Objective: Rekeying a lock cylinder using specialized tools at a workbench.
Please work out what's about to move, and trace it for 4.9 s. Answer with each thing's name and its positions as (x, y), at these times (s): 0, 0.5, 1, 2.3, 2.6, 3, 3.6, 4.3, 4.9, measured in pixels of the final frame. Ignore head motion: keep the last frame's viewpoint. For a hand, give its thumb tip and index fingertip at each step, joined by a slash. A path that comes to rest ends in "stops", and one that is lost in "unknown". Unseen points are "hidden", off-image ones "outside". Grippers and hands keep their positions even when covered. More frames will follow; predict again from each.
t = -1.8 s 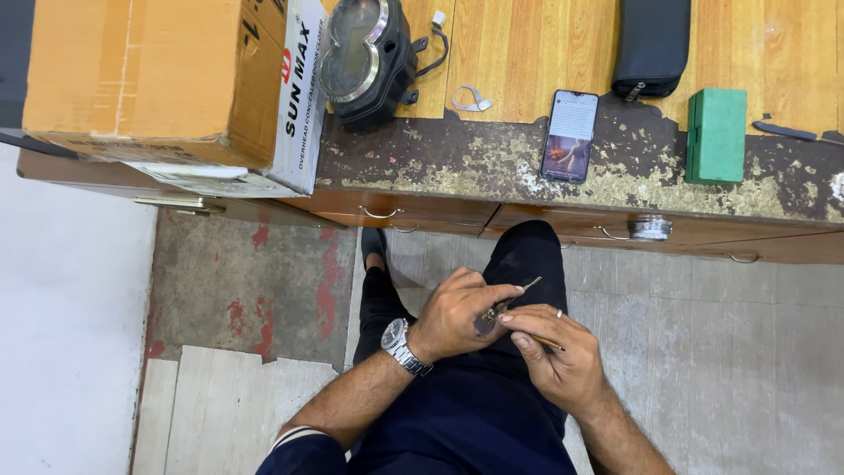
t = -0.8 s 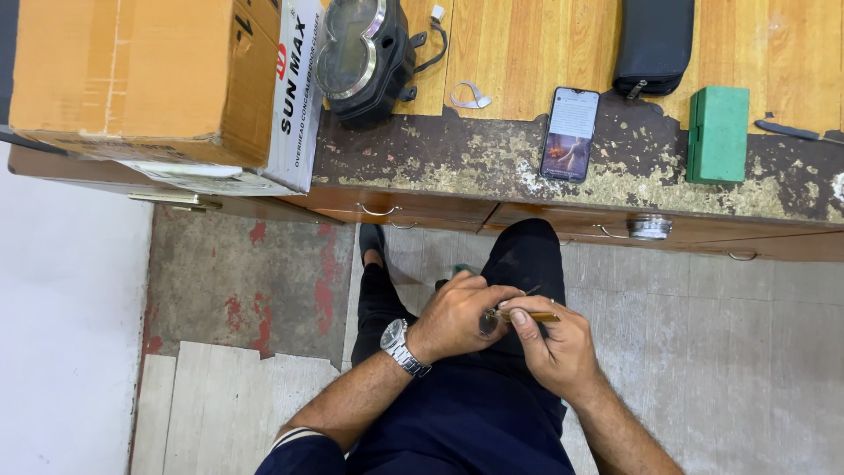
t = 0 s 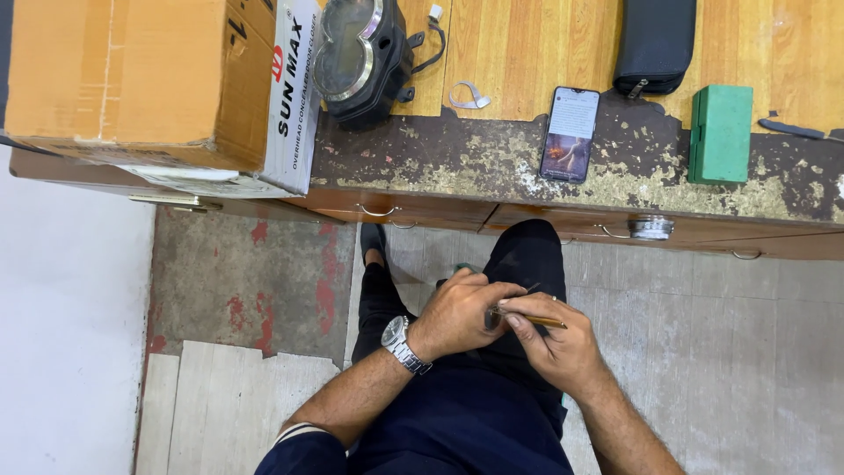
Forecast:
metal lock cylinder with tension wrench: (492, 318) (494, 321) (488, 322) (487, 316) (488, 317) (490, 320) (490, 326) (490, 345) (491, 334)
brass-handled lock pick: (538, 319) (538, 317) (533, 326) (529, 324) (534, 317) (536, 315) (538, 329) (532, 372) (538, 352)
left hand: (512, 315)/(519, 291) (516, 321)/(518, 296) (515, 324)/(521, 305) (508, 316)/(514, 291) (510, 317)/(515, 296) (511, 319)/(517, 297) (519, 322)/(522, 302) (523, 327)/(523, 318) (516, 324)/(520, 309)
right hand: (510, 318)/(503, 306) (520, 316)/(509, 306) (515, 325)/(503, 317) (511, 323)/(501, 312) (518, 315)/(504, 308) (522, 310)/(508, 305) (520, 326)/(508, 315) (519, 375)/(530, 364) (519, 348)/(511, 337)

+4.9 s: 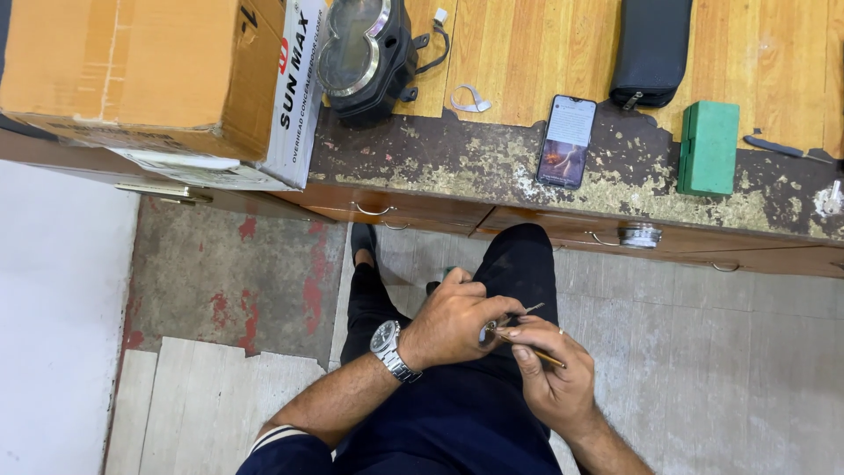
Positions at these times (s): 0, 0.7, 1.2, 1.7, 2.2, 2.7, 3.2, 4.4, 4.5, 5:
brass-handled lock pick: (535, 351) (534, 348) (534, 352) (536, 341) (535, 340) (536, 334) stops
right hand: (517, 346)/(509, 336) (517, 343)/(508, 332) (511, 344)/(505, 329) (515, 337)/(510, 321) (510, 336)/(501, 324) (515, 333)/(513, 320) (518, 331)/(514, 319) (516, 333)/(508, 321) stops

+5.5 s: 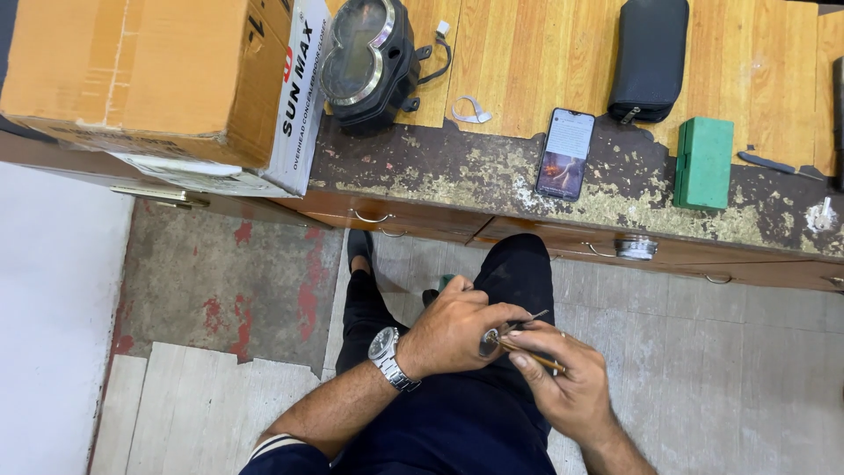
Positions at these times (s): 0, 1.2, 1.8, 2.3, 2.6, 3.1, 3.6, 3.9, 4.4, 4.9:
brass-handled lock pick: (537, 358) (525, 388) (531, 372) (535, 355) (536, 356) (532, 357) (533, 356) (534, 364) (534, 356) (530, 353)
left hand: (520, 342)/(524, 319) (520, 331)/(523, 327) (521, 340)/(523, 331) (516, 338)/(519, 324) (520, 339)/(519, 323) (518, 338)/(519, 320) (513, 329)/(514, 313) stops
right hand: (513, 356)/(513, 336) (500, 385)/(513, 377) (508, 374)/(514, 363) (514, 357)/(516, 347) (513, 356)/(516, 345) (510, 357)/(512, 346) (508, 353)/(506, 339) (507, 357)/(506, 343) (508, 349)/(507, 336) (502, 347)/(498, 335)

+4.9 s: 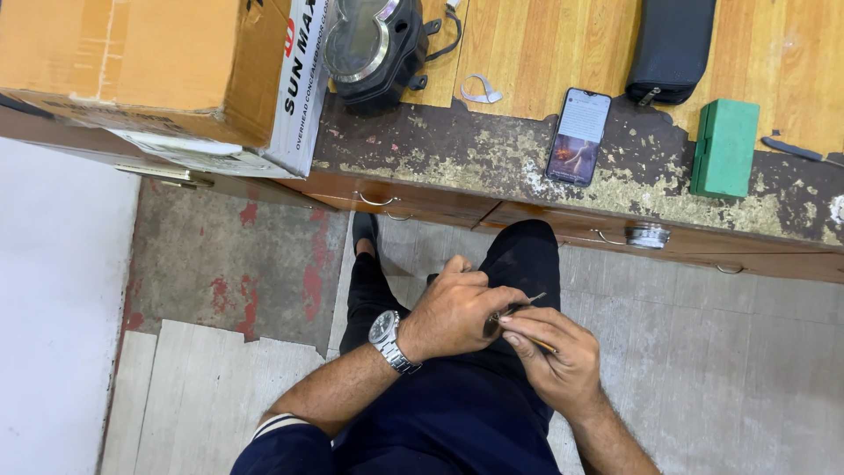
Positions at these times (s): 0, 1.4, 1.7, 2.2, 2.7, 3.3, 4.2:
brass-handled lock pick: (535, 340) (532, 338) (531, 334) (537, 333) (544, 328) (555, 344) (540, 353)
left hand: (516, 314)/(520, 299) (514, 311)/(519, 297) (510, 309)/(517, 296) (518, 317)/(522, 300) (507, 300)/(520, 294) stops
right hand: (507, 334)/(503, 321) (515, 337)/(512, 324) (510, 332)/(507, 320) (522, 332)/(515, 320) (534, 327)/(521, 317) (554, 352)/(544, 335) (524, 353)/(516, 337)

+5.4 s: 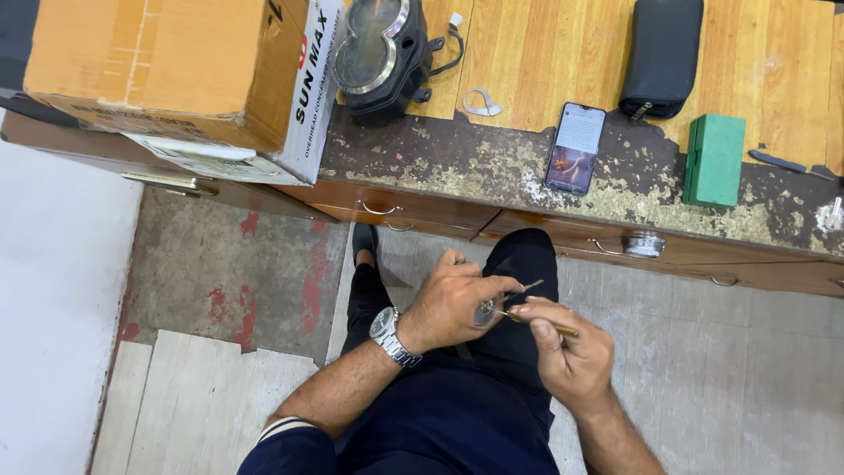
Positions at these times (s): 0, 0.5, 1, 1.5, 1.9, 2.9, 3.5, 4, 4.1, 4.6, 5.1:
metal lock cylinder with tension wrench: (484, 313) (492, 314) (493, 313) (475, 289) (467, 323) (478, 332) (482, 328) (482, 310) (482, 312) (484, 316) (532, 318)
brass-handled lock pick: (543, 325) (536, 330) (535, 321) (604, 376) (546, 359) (527, 394) (513, 376) (572, 332) (571, 328) (565, 327) (604, 339)
left hand: (505, 295)/(518, 289) (514, 302)/(521, 295) (520, 304)/(524, 295) (489, 287)/(505, 274) (501, 304)/(511, 300) (506, 308)/(518, 307) (509, 308)/(518, 299) (497, 295)/(514, 281) (496, 295)/(515, 283) (499, 298)/(516, 286) (550, 310)/(571, 296)
right hand: (538, 321)/(524, 311) (520, 326)/(511, 315) (521, 317)/(510, 311) (615, 379)/(587, 370) (547, 364)/(528, 346) (511, 397)/(504, 371) (495, 373)/(491, 352) (596, 335)/(571, 328) (599, 329)/(571, 323) (592, 327)/(566, 323) (612, 341)/(587, 330)

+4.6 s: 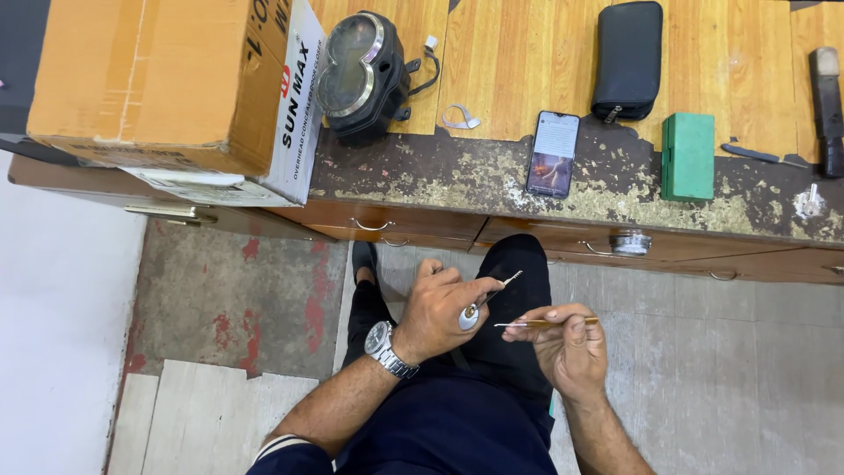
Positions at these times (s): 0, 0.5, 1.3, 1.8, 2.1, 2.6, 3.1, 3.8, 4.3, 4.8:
metal lock cylinder with tension wrench: (470, 317) (518, 316) (563, 311) (528, 297) (485, 295) (456, 298) (428, 300) stops
brass-handled lock pick: (549, 322) (586, 331) (629, 338) (603, 301) (602, 259) (590, 247) (520, 212) (511, 223) stops
left hand: (484, 298)/(498, 286) (535, 307)/(553, 291) (578, 305)/(595, 295) (539, 294)/(557, 281) (497, 296)/(512, 281) (467, 299)/(481, 282) (441, 296)/(451, 279) (438, 297)/(448, 278) (440, 296)/(451, 278) (439, 288)/(451, 274)
right hand: (575, 320)/(549, 318) (594, 331)/(570, 323) (615, 333)/(602, 320) (617, 298)/(596, 287) (617, 266)/(613, 251) (605, 260)/(600, 245) (523, 216)/(530, 213) (513, 222)/(516, 219) (514, 223)/(514, 218) (518, 207)/(496, 219)

